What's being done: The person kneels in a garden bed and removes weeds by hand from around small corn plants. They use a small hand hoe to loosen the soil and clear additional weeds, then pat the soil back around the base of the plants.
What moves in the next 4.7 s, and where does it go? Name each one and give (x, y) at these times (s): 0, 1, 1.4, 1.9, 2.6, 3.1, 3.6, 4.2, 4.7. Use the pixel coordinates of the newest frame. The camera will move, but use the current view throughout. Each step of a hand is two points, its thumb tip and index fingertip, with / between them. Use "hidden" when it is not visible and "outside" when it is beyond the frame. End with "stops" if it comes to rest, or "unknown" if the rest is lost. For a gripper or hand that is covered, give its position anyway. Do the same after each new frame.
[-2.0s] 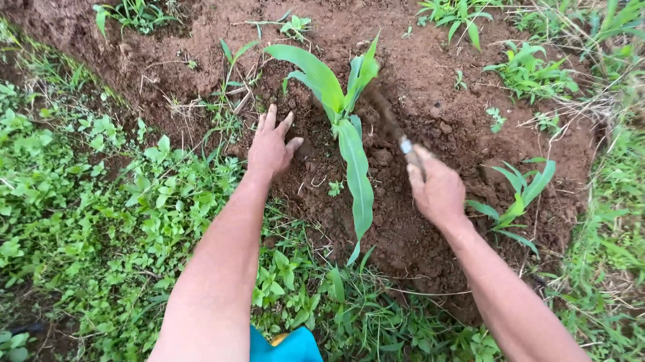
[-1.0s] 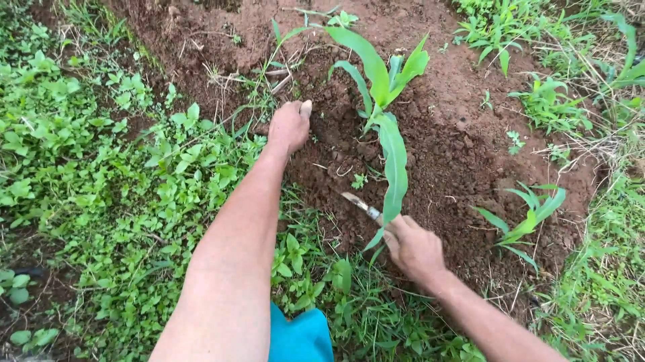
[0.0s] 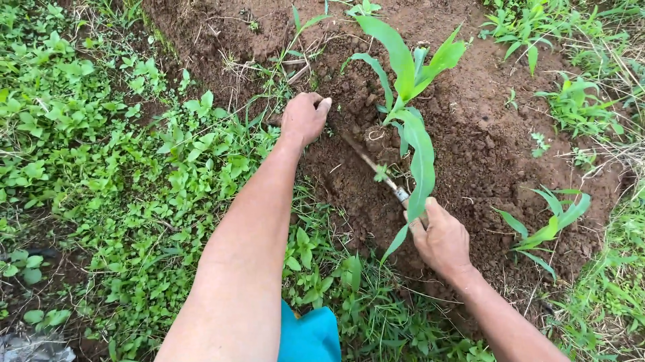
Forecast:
small hand hoe with wooden handle: (396, 189) (416, 208) (430, 217) (413, 212) (397, 214) (390, 209) (380, 216) (363, 224) (333, 266)
left hand: (327, 109)/(329, 110) (321, 108)/(323, 110) (322, 108)/(321, 109) (323, 109)/(320, 106) (328, 111)/(328, 111) (332, 142)/(328, 148) (323, 181)/(318, 175) (294, 189)/(290, 189) (303, 187)/(299, 188)
right hand: (415, 222)/(423, 211) (438, 228)/(437, 219) (454, 226)/(462, 233) (430, 221)/(424, 221) (422, 244)/(416, 224) (416, 241)/(412, 229) (416, 244)/(413, 231) (408, 252)/(414, 238) (425, 247)/(423, 244)

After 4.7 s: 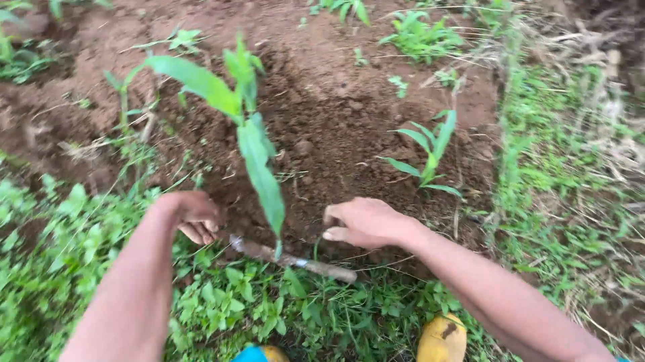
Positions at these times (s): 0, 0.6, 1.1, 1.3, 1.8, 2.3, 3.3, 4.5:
left hand: (214, 229)/(215, 230) (395, 211)/(392, 206) (356, 207)/(354, 205) (335, 193)/(332, 197) (242, 189)/(239, 196) (167, 135)/(113, 129) (219, 139)/(215, 137) (250, 182)/(254, 178)
right hand: (328, 233)/(331, 228) (429, 226)/(412, 216) outside (556, 105)/(557, 82) (369, 203)/(374, 185) (342, 268)/(333, 252) (328, 296)/(304, 272) (351, 144)/(348, 145)

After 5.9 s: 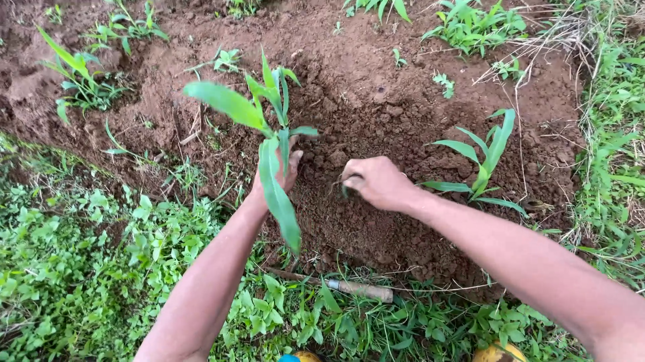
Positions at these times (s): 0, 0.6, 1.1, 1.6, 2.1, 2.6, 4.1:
small hand hoe with wooden handle: (328, 284) (328, 284) (328, 284) (330, 283) (334, 288) (334, 297) (331, 291)
leafy weed clump: (226, 60) (226, 60) (226, 60) (226, 60) (226, 60) (227, 64) (232, 173)
left hand: (299, 156)/(298, 141) (309, 145)/(309, 143) (284, 200)/(282, 199) (243, 162)/(241, 160) (230, 91)/(227, 104) (224, 68)/(225, 70) (245, 175)/(242, 174)
right hand: (349, 186)/(345, 184) (351, 180)/(347, 179) (377, 258)/(378, 261) (361, 294)/(353, 274) (362, 308)/(365, 289) (361, 302)/(364, 298) (365, 303)/(363, 285)

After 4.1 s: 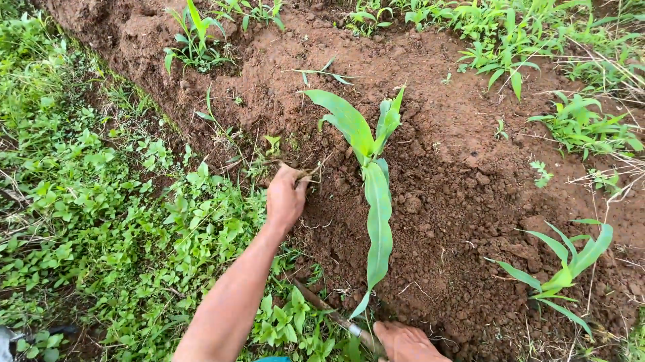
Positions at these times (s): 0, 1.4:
small hand hoe with wooden handle: (351, 327) (346, 298)
leafy weed clump: (300, 175) (205, 242)
left hand: (308, 181)/(304, 178) (235, 263)/(201, 258)
right hand: (382, 353)/(383, 332) (379, 322)/(363, 286)

